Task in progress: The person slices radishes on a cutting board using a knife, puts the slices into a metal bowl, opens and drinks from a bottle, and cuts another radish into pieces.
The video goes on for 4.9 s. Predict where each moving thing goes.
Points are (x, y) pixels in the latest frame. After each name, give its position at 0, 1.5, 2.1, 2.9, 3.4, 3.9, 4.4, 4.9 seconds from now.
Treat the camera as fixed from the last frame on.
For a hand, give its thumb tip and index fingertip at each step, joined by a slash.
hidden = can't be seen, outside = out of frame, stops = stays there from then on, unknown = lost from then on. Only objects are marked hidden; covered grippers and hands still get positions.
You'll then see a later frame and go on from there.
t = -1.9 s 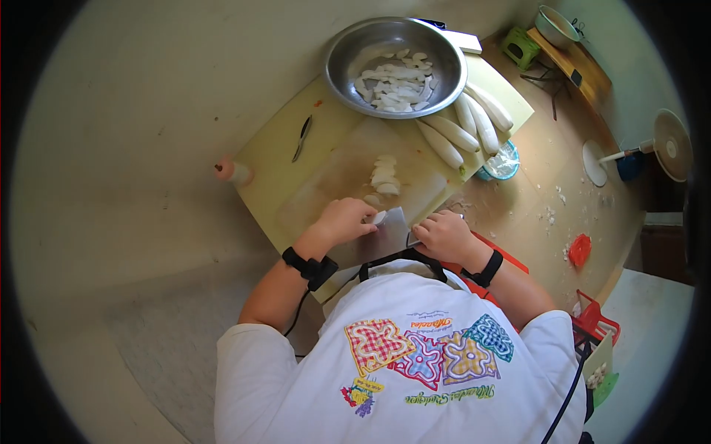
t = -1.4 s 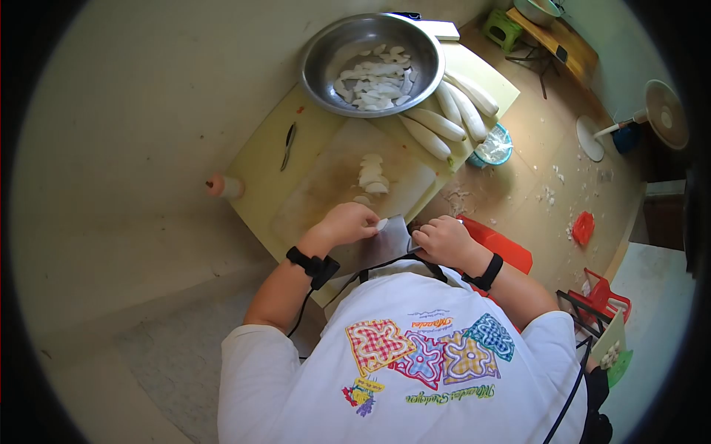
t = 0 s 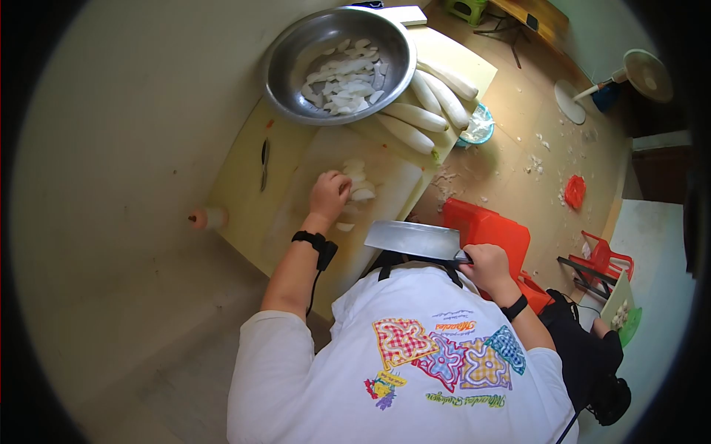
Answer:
steel cleaver with black handle: (417, 240) (334, 230) (332, 229) (320, 224) (316, 213) (323, 212) (373, 214) (408, 197)
left hand: (349, 185)/(347, 183) (339, 226)/(346, 230) (341, 228)/(347, 228) (339, 225)/(346, 230) (340, 227)/(346, 233) (341, 230)/(345, 235) (338, 229)/(333, 220) (347, 219)/(344, 213)
right hand: (461, 266)/(466, 256) (372, 238)/(381, 235) (368, 237)/(377, 232) (355, 233)/(366, 229) (350, 216)/(363, 221) (365, 221)/(375, 214) (420, 229)/(425, 219) (454, 229)/(461, 221)

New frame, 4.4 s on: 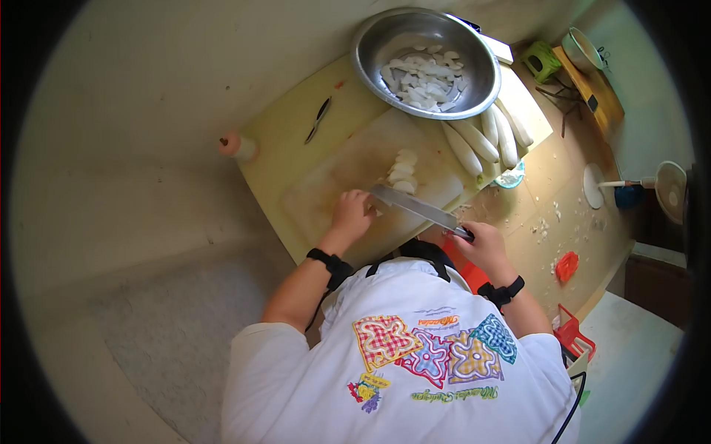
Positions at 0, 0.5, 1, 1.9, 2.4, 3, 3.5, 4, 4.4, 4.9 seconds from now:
steel cleaver with black handle: (417, 208) (455, 205) (470, 216) (401, 221) (376, 207) (366, 205) (366, 210) (361, 208) (362, 204) (361, 201)
thin white radish slice: (386, 201) (386, 203) (400, 178) hidden hidden hidden hidden hidden hidden hidden
left hand: (373, 209)/(371, 199) (381, 204)/(380, 197) (400, 180)/(395, 176) (355, 209)/(349, 209) (367, 211)/(367, 215) (371, 212)/(370, 214) stops
right hand: (455, 237)/(461, 230) (485, 248)/(491, 244) (492, 260)/(499, 257) (445, 246)/(452, 236) (410, 236)/(419, 233) (403, 236)/(413, 236) (398, 240)/(407, 235) (393, 238)/(402, 231) (392, 232)/(405, 232) (386, 225)/(398, 228)

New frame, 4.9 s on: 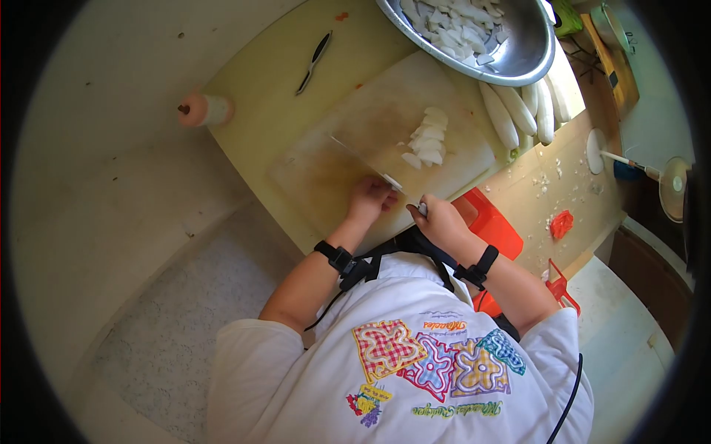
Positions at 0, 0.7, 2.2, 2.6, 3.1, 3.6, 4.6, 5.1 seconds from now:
steel cleaver with black handle: (378, 174) (372, 176) (460, 233) (491, 229) (497, 220) (470, 196) (518, 215) (490, 205)
small white radish chunk: (391, 184) hidden (405, 197) (403, 195) (399, 193) (395, 191) (401, 180) (404, 176)
thin white radish slice: (394, 181) (397, 175) (423, 151) (430, 149) hidden hidden hidden hidden
left hand: (389, 182)/(388, 186) (389, 182)/(387, 185) (429, 162)/(426, 155) (437, 160)/(436, 159) (434, 168)/(433, 165) (387, 193)/(389, 185) (441, 140)/(437, 131) (399, 181)/(401, 173)
right hand: (412, 209)/(424, 211) (417, 210)/(431, 207) (498, 253)/(507, 248) (519, 265)/(525, 262) (523, 261)/(527, 258) (510, 240)/(514, 234) (523, 256)/(526, 258) (514, 246)/(517, 243)

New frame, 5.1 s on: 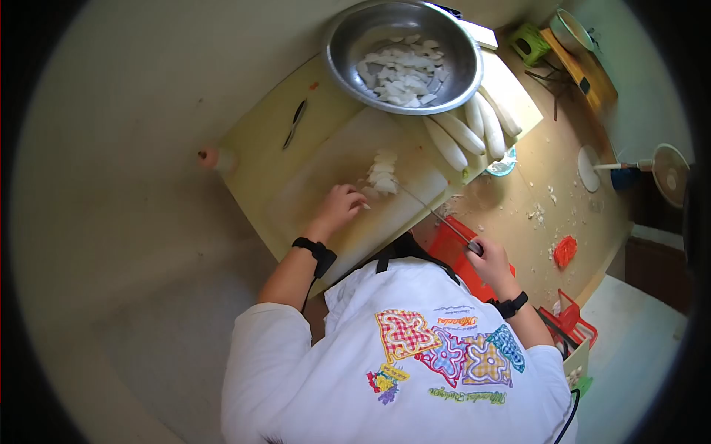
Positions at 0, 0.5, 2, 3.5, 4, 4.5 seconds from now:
steel cleaver with black handle: (437, 216) (377, 202) (363, 200) (358, 199) (353, 196) (348, 187)
right hand: (467, 250)/(471, 248) (421, 238)/(426, 232) (392, 238)/(400, 234) (386, 238)/(395, 231) (379, 230)/(391, 230) (379, 221)/(391, 220)

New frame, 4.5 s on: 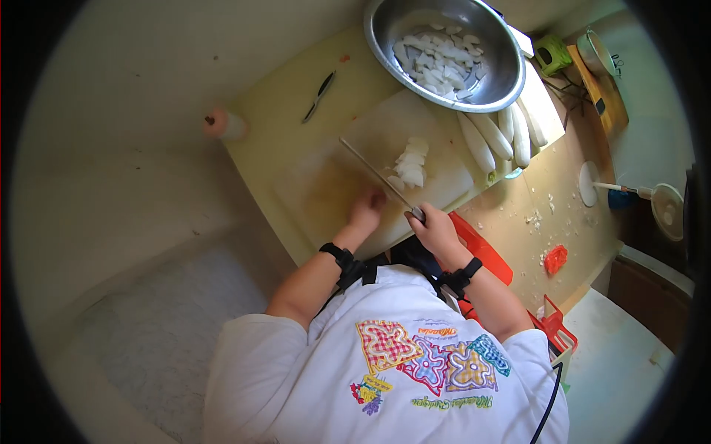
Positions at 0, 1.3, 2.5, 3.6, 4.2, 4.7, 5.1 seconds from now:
steel cleaver with black handle: (378, 175) (463, 236) (499, 202) (462, 219) (348, 215) (335, 217) (375, 254)
white and pink thermos bottle: (230, 127) (230, 127) (230, 127) (230, 127) (227, 131) (235, 136) (333, 258)
pink bottle lid: (216, 122) (216, 122) (216, 122) (216, 122) (217, 123) (224, 128) (316, 269)
thin white radish slice: (394, 183) (459, 211) hidden hidden hidden hidden hidden
left hand: (381, 199)/(380, 195) (454, 218)/(450, 209) (385, 180)/(390, 171) (374, 158)/(365, 157) (246, 136)/(217, 147) (250, 134)/(229, 134) (364, 257)/(332, 215)
right hand: (408, 216)/(419, 216) (494, 257)/(501, 244) (530, 245)/(535, 239) (506, 251)/(511, 242) (394, 233)/(397, 221) (379, 228)/(381, 210) (306, 281)/(277, 229)

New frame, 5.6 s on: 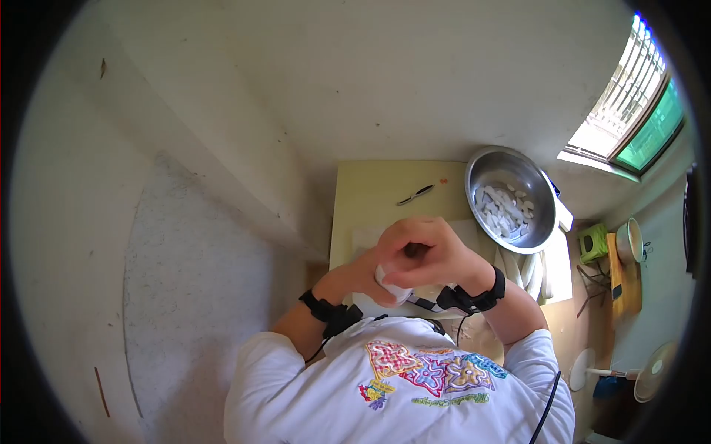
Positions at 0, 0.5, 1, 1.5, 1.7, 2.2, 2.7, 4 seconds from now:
white and pink thermos bottle: (392, 282) (397, 250) (397, 246) (410, 258) (416, 277) (457, 279) (418, 275) (351, 244)
pink bottle lid: (409, 255) (412, 236) (412, 232) (431, 250) (442, 263) (550, 217) (508, 256) hidden
left hand: (398, 295)/(416, 253) (410, 275)/(407, 225) (411, 266)/(404, 221) (420, 281)/(426, 226) (415, 303)/(451, 251) (437, 322)/(487, 263) (431, 270)/(435, 229) (363, 233)/(365, 195)
right hand: (390, 279)/(389, 258) (420, 266)/(405, 220) (420, 252)/(401, 207) (449, 269)/(420, 240) (463, 280)/(429, 265) (534, 274)/(552, 206) (508, 274)/(518, 240) (483, 278)/(491, 247)

